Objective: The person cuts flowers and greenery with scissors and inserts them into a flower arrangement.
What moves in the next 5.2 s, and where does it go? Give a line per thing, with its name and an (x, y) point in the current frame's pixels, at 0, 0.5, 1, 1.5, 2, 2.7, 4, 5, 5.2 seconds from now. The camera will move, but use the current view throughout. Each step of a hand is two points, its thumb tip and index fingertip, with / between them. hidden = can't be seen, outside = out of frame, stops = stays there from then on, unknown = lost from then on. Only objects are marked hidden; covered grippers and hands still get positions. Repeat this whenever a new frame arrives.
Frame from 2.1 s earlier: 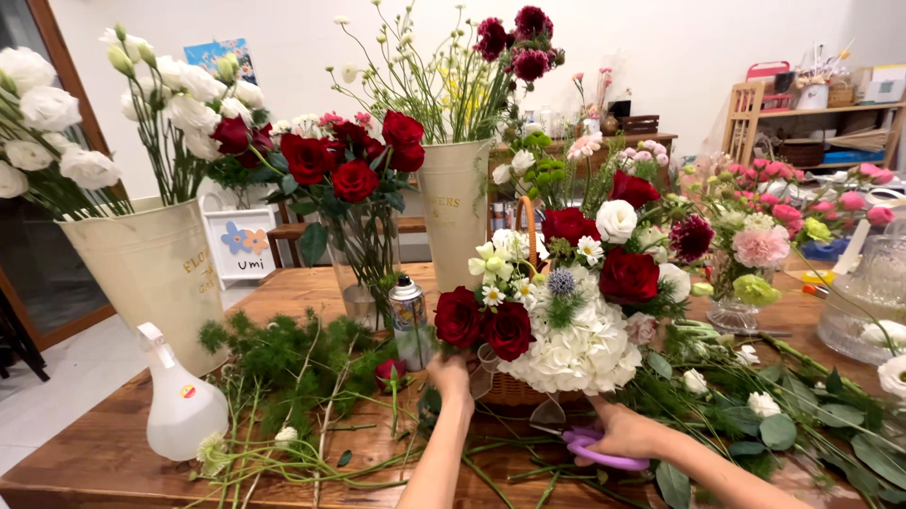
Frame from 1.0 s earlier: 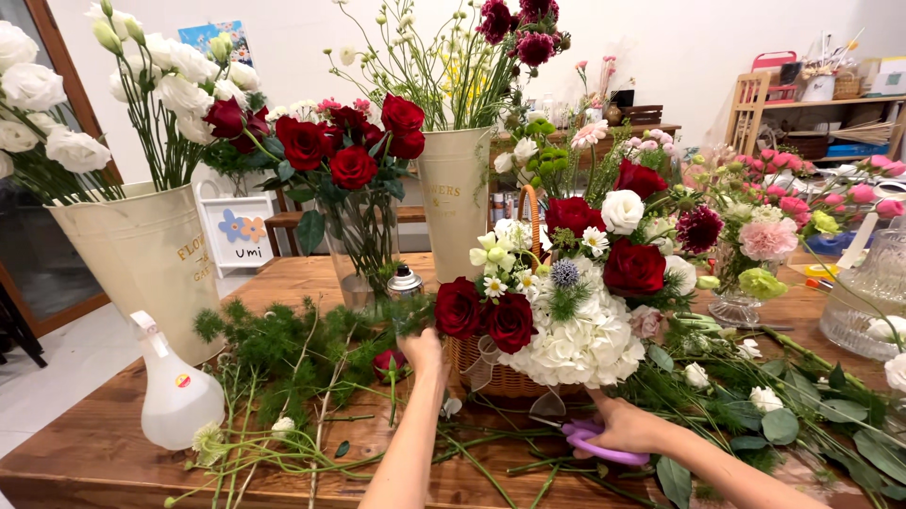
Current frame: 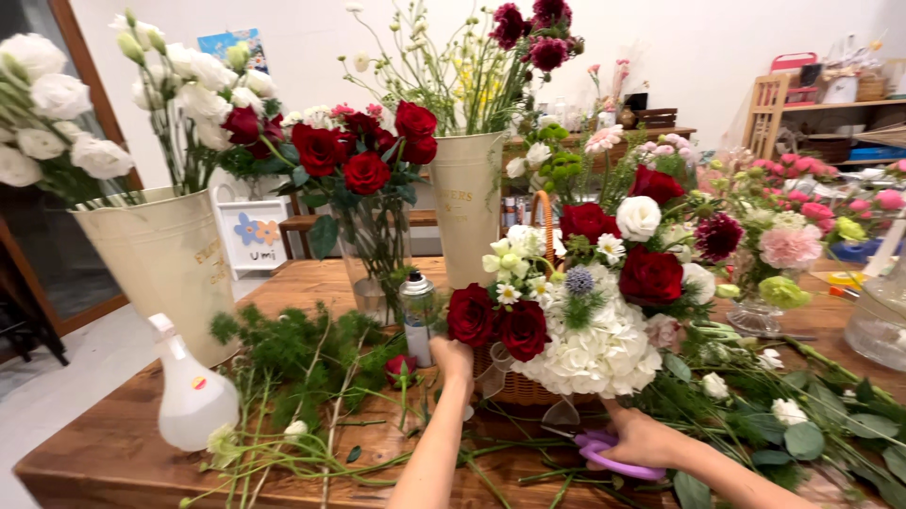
purple-handled scissors: (604, 451) (586, 452) (624, 459) (617, 463) (618, 460) (634, 449) stops
small feathery fern sprig: (439, 320) (439, 324) (434, 313) (433, 311) (432, 313) (429, 318) (484, 243) (489, 281) (487, 279)
left hand: (462, 344)/(463, 342) (470, 341)/(464, 338) (469, 334)/(463, 338) (461, 336)/(465, 345) (465, 337)/(464, 349) (462, 342)/(445, 341) (488, 280)/(490, 280) (486, 291)/(470, 288) (487, 291)/(471, 291)
right hand: (586, 452)/(589, 387) (566, 455)/(571, 406) (612, 465)/(609, 409) (606, 470)/(598, 412) (605, 466)/(598, 400) (624, 453)/(610, 401) (621, 461)/(618, 416) (623, 458)/(619, 416) (623, 453)/(632, 406)

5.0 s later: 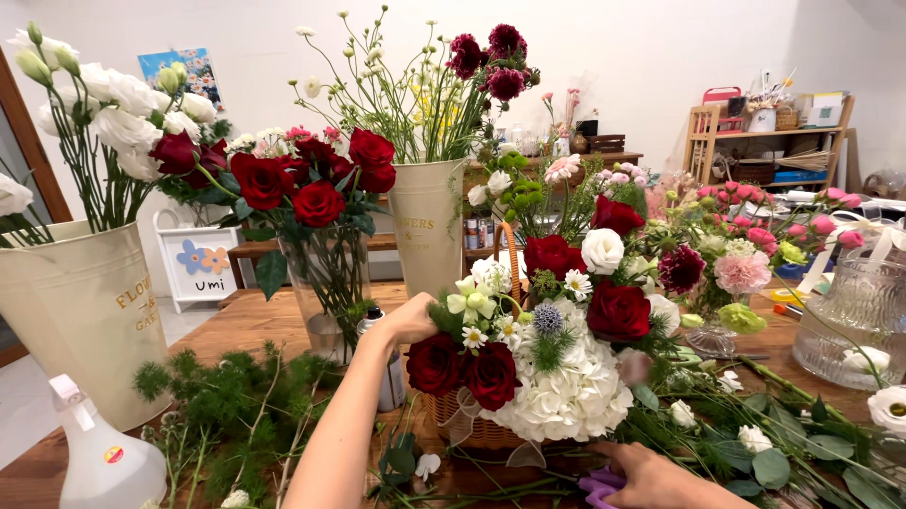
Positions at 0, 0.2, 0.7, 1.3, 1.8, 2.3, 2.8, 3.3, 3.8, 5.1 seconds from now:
purple-handled scissors: (600, 486) (603, 483) (518, 501) (351, 453) (343, 450) (334, 449) (348, 441) (355, 449) (361, 446) (349, 426)
bushy fern branch: (212, 396) (212, 396) (212, 396) (215, 379) (240, 313) (256, 339) (253, 381) (271, 340) (282, 336) (262, 361)
fern branch with long pale stem: (299, 421) (299, 421) (299, 421) (299, 421) (305, 390) (294, 382) (287, 396) (296, 384) (288, 387) (238, 378)
left hand: (444, 324)/(428, 322) (446, 324)/(428, 326) (241, 340)/(252, 328) (244, 393)/(253, 391) (285, 359)/(280, 345) (291, 368)/(292, 349) (254, 361)/(250, 345) (304, 394)/(301, 360) (286, 377)/(288, 367) (242, 375)/(243, 367)
right hand: (591, 497)/(584, 449) (591, 491)/(597, 437) outside/(494, 484) (320, 464)/(335, 457) (315, 460)/(329, 450) (304, 457)/(326, 442) (322, 447)/(344, 430) (327, 458)/(349, 444) (335, 457)/(357, 439) (317, 421)/(347, 422)

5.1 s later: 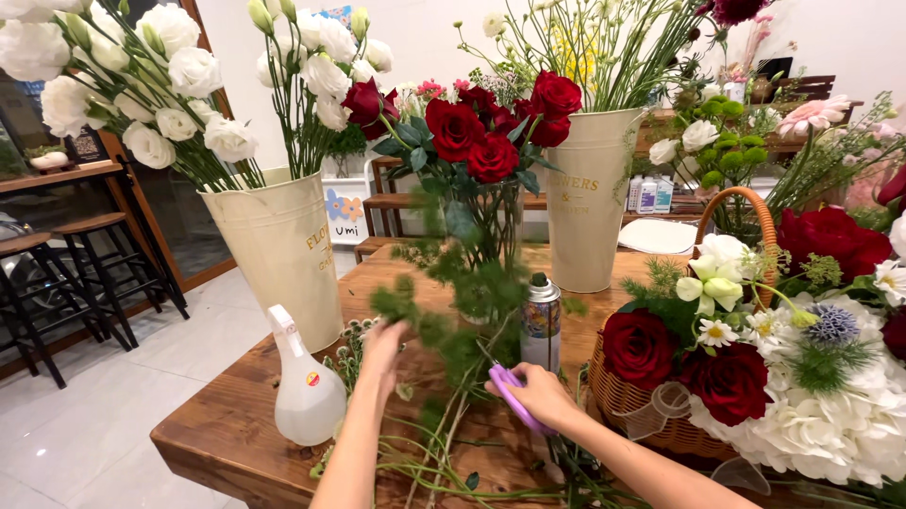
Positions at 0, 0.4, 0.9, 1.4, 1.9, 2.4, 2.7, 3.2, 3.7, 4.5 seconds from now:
purple-handled scissors: (511, 390) (522, 395) (519, 395) (529, 403) (529, 414) (520, 442) (531, 458) (548, 462) (552, 457) (531, 450)
bushy fern branch: (432, 314) (393, 314) (385, 327) (394, 322) (384, 325) stops
fern branch with long pale stem: (478, 346) (462, 395) stops
left hand: (413, 324)/(410, 315) (387, 334)/(382, 332) (458, 416)/(459, 376) (392, 337)/(383, 323) (372, 360)/(361, 345) (434, 434)/(416, 426) (427, 418)/(426, 419) (471, 401)/(475, 388) (445, 407)/(447, 410) (441, 394)/(446, 387)
right hand: (484, 381)/(506, 384) (496, 387)/(518, 392) (495, 385)/(514, 387) (505, 398)/(521, 394) (513, 417)/(522, 402) (509, 451)/(512, 425) (525, 470)/(520, 440) (542, 474)/(545, 444) (547, 472)/(547, 442) (521, 455)/(524, 436)

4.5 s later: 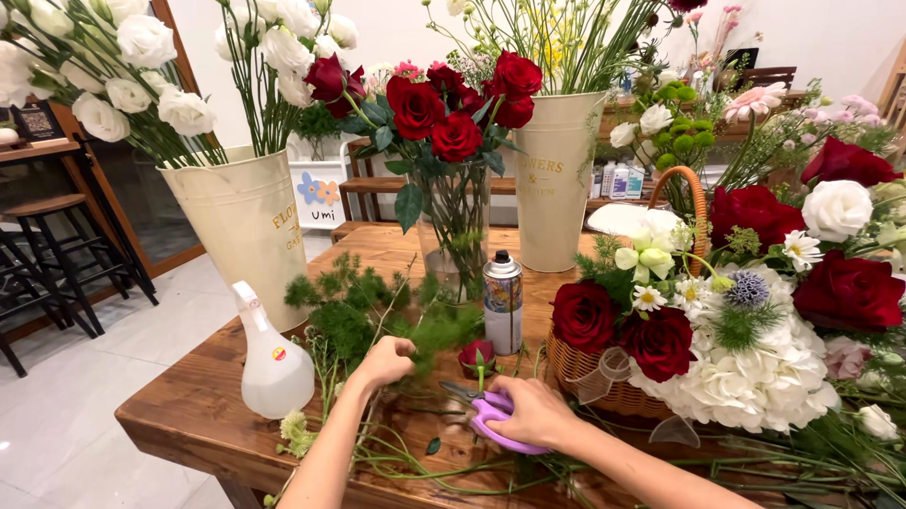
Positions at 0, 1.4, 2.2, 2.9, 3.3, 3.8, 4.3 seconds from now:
purple-handled scissors: (491, 414) (487, 412) outside outside stops
feathery green fern tuft: (442, 329) (421, 285) outside outside outside outside outside
left hand: (410, 368)/(415, 362) (431, 324)/(429, 317) (875, 460)/(879, 451) outside outside outside outside
right hand: (483, 420)/(488, 404) (481, 425)/(481, 400) outside/(881, 488) outside outside outside outside

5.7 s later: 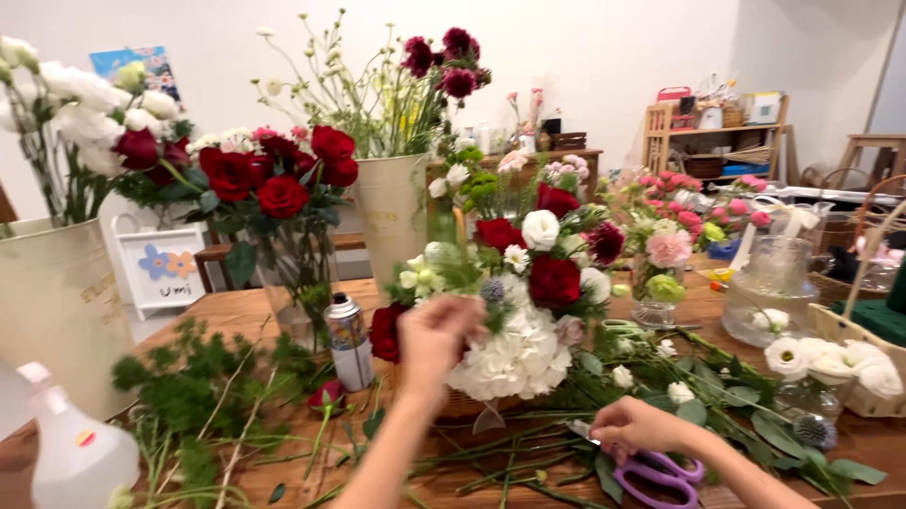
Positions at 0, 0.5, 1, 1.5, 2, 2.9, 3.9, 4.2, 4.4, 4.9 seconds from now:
feathery green fern tuft: (456, 270) (292, 334) (330, 316) (328, 327) (345, 325) (323, 331) (352, 328) (344, 337) stops
left hand: (482, 304)/(482, 309) (348, 345)/(345, 340) (376, 340)/(378, 338) (375, 338)/(379, 340) (375, 363)/(376, 361) (364, 333)/(363, 334) (386, 351)/(388, 361) (382, 346)/(386, 350) stops
right hand: (589, 434)/(598, 446) (575, 452)/(586, 445) stops

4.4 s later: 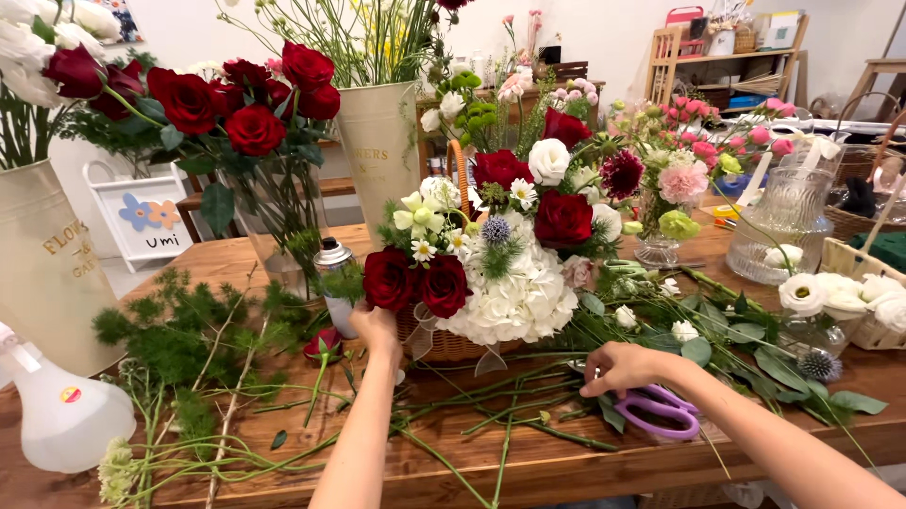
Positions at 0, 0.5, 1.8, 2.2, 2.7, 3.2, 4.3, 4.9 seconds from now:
purple-handled scissors: (648, 407) (648, 407) (633, 392) (680, 341) (681, 372) (675, 389) (657, 398) (654, 397)
left hand: (385, 290)/(389, 297) (384, 296)/(385, 291) (291, 268)/(291, 253) (311, 242)/(310, 234) (355, 211)/(361, 212) (360, 217)/(371, 236) (360, 243)/(311, 210) (386, 221)/(347, 183)
right hand: (584, 395)/(587, 385) (581, 391)/(589, 387) (642, 406)/(612, 356) (641, 347)/(650, 324) (644, 380)/(651, 367) (640, 401)/(656, 385) (632, 408)/(643, 386) (632, 407)/(637, 382)

